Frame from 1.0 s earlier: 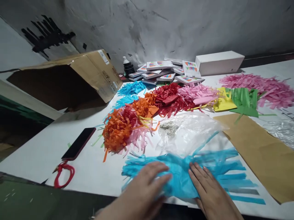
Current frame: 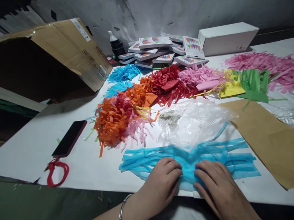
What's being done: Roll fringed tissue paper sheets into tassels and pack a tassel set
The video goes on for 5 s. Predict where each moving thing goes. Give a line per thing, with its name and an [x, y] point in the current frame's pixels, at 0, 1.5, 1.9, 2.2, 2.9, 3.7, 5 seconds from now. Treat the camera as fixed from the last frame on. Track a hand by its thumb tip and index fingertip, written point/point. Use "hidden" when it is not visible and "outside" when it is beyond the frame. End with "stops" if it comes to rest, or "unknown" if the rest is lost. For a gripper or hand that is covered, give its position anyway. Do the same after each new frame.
blue fringed tissue sheet (first tassel): [188, 164] [186, 159] [183, 161] [182, 161] [181, 160] [180, 162] [184, 162]
left hand: [178, 178]/[187, 177] [181, 167]/[183, 168] [174, 163]/[175, 167] [172, 163]/[172, 165] [175, 164]/[179, 167] [172, 164]/[175, 165] [179, 166]/[177, 169]
right hand: [201, 179]/[195, 176] [195, 170]/[187, 166] [195, 160]/[192, 165] [193, 154]/[193, 160] [187, 166]/[183, 168] [191, 163]/[186, 163] [191, 164]/[187, 164]

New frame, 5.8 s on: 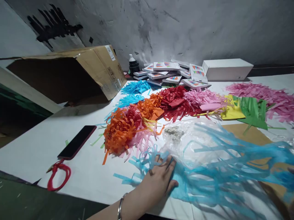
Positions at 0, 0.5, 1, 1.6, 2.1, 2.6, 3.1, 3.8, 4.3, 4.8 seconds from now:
blue fringed tissue sheet (first tassel): [191, 176] [197, 169] [190, 187] [190, 192] [188, 192] [201, 169] [195, 167] [193, 170] [205, 164] [200, 181]
blue fringed tissue sheet (second tassel): [184, 186] [166, 170] stops
clear plastic bag of ties: [197, 139] [197, 139] [197, 139] [197, 139] [197, 139] [197, 139] [204, 140] [205, 142] [201, 143] [201, 143]
left hand: [176, 182]/[176, 164] [206, 190]/[202, 193] [202, 186]/[193, 187] [201, 189]/[192, 189] [190, 181]/[189, 184] unknown

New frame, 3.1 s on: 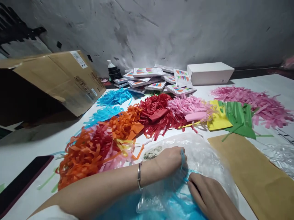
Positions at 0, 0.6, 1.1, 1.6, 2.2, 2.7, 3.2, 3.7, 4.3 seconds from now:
blue fringed tissue sheet (first tassel): [184, 199] [182, 205] [193, 205] outside outside outside [99, 177] [100, 185] [100, 185]
blue fringed tissue sheet (second tassel): [131, 209] [131, 209] [131, 209] [131, 209] [131, 209] [131, 209] [157, 213] outside outside
left hand: [181, 163]/[182, 167] [187, 165]/[188, 167] [183, 204]/[178, 190] unknown
right hand: [190, 180]/[192, 190] [191, 182]/[190, 191] [213, 189]/[210, 190] unknown

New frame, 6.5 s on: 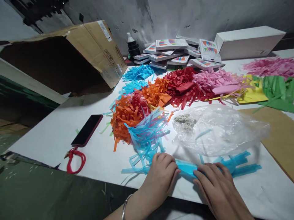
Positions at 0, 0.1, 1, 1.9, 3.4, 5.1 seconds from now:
blue fringed tissue sheet (second tassel): [186, 168] [186, 169] [185, 170] [184, 171] [190, 176] [215, 146]
left hand: [178, 169]/[178, 174] [178, 166]/[177, 172] [178, 169]/[183, 173] [178, 169]/[178, 169] [185, 175]/[187, 178] [205, 148]/[210, 149]
right hand: [199, 178]/[193, 174] [199, 174]/[195, 176] [190, 175]/[187, 177] [195, 175]/[189, 177] [201, 181]/[193, 179] [213, 133]/[217, 142]

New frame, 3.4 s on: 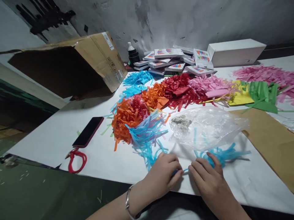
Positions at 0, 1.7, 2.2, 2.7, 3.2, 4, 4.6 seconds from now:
blue fringed tissue sheet (second tassel): [186, 170] [209, 143] [215, 143] [222, 143] [232, 150] [226, 161] [218, 174]
clear plastic bag of ties: [208, 128] [208, 128] [213, 131] [208, 132] stops
left hand: [181, 169]/[183, 173] [199, 145]/[203, 145] [207, 128]/[208, 130] [220, 124]/[213, 127] [222, 128]/[212, 125] [220, 151]/[228, 151] [208, 170]/[217, 168]
right hand: [196, 172]/[188, 172] [207, 131]/[211, 140] unknown

